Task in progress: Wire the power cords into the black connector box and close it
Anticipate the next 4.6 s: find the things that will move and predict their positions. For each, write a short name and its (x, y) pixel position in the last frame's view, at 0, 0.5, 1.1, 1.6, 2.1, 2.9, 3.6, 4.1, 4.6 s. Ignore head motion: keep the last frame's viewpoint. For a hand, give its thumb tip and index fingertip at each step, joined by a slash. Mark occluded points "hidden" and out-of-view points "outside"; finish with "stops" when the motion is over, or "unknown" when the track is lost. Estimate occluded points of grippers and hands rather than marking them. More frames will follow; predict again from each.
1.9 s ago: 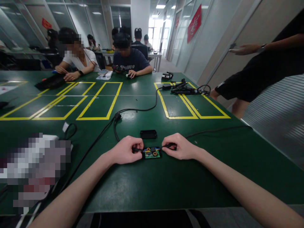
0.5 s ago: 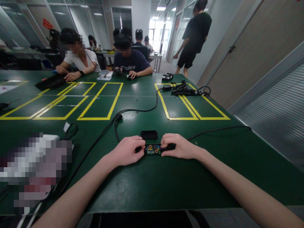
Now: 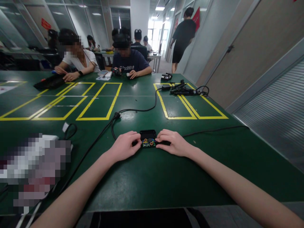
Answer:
black connector box base: (149, 146) (149, 145) (149, 145) (149, 145) (147, 146) (149, 144) (152, 146) (151, 147) (155, 148)
black connector box lid: (148, 134) (148, 134) (148, 133) (148, 135) (147, 141) (149, 140) (152, 142) (151, 143) (154, 147)
left hand: (139, 143)/(137, 148) (141, 141)/(142, 138) (140, 141)/(143, 139) (140, 142)/(140, 134) (141, 149)/(142, 143) (145, 145)/(141, 143) (150, 148)/(149, 143) (150, 148)/(152, 140) (147, 148)/(152, 142)
right hand: (156, 147)/(159, 146) (156, 139)/(150, 136) (156, 135)/(153, 130) (156, 136)/(151, 131) (154, 144)/(152, 141) (153, 143)/(150, 138) (152, 149)/(151, 142) (155, 146)/(151, 142) (155, 148)/(150, 146)

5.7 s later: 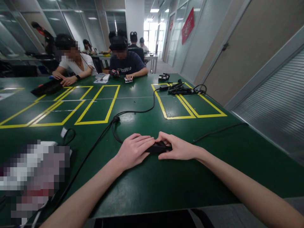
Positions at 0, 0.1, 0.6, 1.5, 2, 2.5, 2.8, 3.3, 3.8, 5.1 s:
circuit board with black power cords: hidden hidden hidden hidden hidden (207, 113) (208, 113) (205, 113) (169, 126) (151, 154)
black connector box base: (157, 151) (158, 149) (205, 101) (209, 112) (207, 113) (206, 114) (206, 115) (202, 115) (165, 130) (149, 154)
black connector box lid: (157, 147) (157, 146) (208, 100) (209, 110) hidden hidden hidden (198, 113) (163, 128) (145, 138)
left hand: (149, 150)/(156, 142) (152, 151)/(157, 141) (154, 156)/(157, 148) (155, 159)/(154, 155) (154, 158)/(154, 156) (154, 159)/(154, 156) (154, 159)/(154, 156) (154, 159)/(154, 156) (154, 155)/(155, 153) (152, 167)/(153, 145)
right hand: (156, 158)/(159, 146) (158, 157)/(161, 146) (209, 101)/(207, 105) (203, 114)/(209, 112) unknown

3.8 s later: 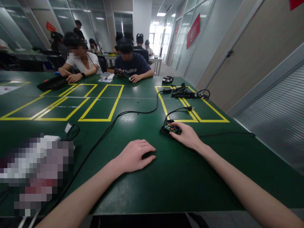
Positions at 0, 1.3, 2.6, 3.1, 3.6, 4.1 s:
circuit board with black power cords: (171, 129) (153, 155) (154, 147) (151, 144) (149, 142) (148, 144)
black connector box base: (168, 132) (153, 155) stops
black connector box lid: (165, 130) (147, 139) (151, 138) (150, 134) stops
left hand: (155, 156)/(156, 154) (153, 168)/(155, 146) (146, 146)/(149, 144) (144, 142)/(148, 140) (142, 146)/(144, 137) (142, 148)/(145, 138)
right hand: (170, 133)/(169, 126) (154, 159)/(152, 153) (156, 152)/(150, 141) (157, 146)/(153, 137) (159, 151)/(156, 137) (158, 152)/(152, 137)

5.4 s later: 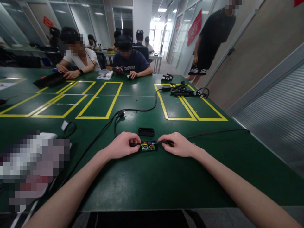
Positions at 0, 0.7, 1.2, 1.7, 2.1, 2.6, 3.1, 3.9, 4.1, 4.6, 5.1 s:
black connector box lid: (146, 132) (146, 132) (145, 132) (148, 136) (148, 137) (149, 139) (149, 145) (150, 143) (150, 144) (150, 144) (150, 146)
left hand: (139, 147)/(140, 148) (142, 147)/(138, 151) (137, 135)/(138, 132) (140, 138)/(139, 137) (140, 139)/(138, 139) (140, 142)/(139, 141) (143, 152)/(147, 143) (148, 147)/(145, 144) (149, 148)/(146, 145) (149, 149)/(151, 140) (149, 151)/(152, 143)
right hand: (162, 145)/(158, 145) (159, 147)/(160, 150) (156, 137)/(154, 133) (156, 140)/(159, 139) (157, 140)/(155, 135) (160, 141)/(153, 140) (159, 148)/(157, 146) (153, 147)/(153, 143) (153, 149)/(150, 143) (154, 148)/(151, 143) (153, 149)/(152, 145)

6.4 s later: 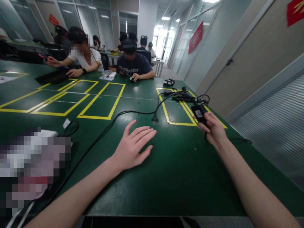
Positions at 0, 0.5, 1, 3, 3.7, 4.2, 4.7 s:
circuit board with black power cords: hidden hidden hidden (209, 122) (208, 122) (211, 121) (200, 124)
black connector box base: (199, 113) (204, 121) (221, 119) (208, 123) (207, 123) (208, 124) (197, 125)
black connector box lid: (201, 112) (204, 118) (221, 116) (203, 121) (202, 121) (204, 122) (194, 123)
left hand: (151, 145)/(160, 134) (153, 158)/(156, 155) (152, 158)/(155, 155) stops
right hand: (204, 113)/(208, 118) (200, 120)/(206, 121) (213, 119)/(221, 120) (203, 124)/(205, 125) (202, 125)/(209, 123) (209, 123)/(212, 122) (191, 126)/(194, 124)

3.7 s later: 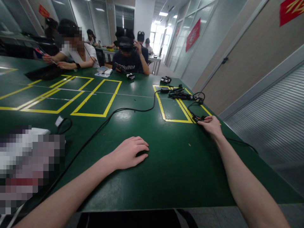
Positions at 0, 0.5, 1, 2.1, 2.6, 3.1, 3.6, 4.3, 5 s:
circuit board with black power cords: (202, 119) (205, 118) (195, 121) (150, 148) (148, 148) (146, 146) (147, 145) (146, 145) (145, 139)
black connector box base: (201, 120) (202, 121) (192, 122) (146, 154) stops
black connector box lid: (197, 118) (198, 119) (189, 120) (146, 136) (146, 136) (146, 136) (147, 133) stops
left hand: (147, 155)/(149, 154) (148, 156)/(149, 154) (148, 156)/(150, 154) (147, 159)/(147, 142) (145, 154)/(141, 144) (144, 152)/(141, 144) (141, 144)/(143, 139) (142, 142)/(143, 135) (137, 137)/(137, 135)
right hand: (197, 122)/(203, 120) (203, 120)/(207, 119) (187, 123)/(190, 122) (150, 152)/(147, 146) (153, 151)/(153, 146) (152, 147)/(152, 142) (151, 151)/(150, 141) (150, 149)/(150, 141) (156, 139)/(159, 141)

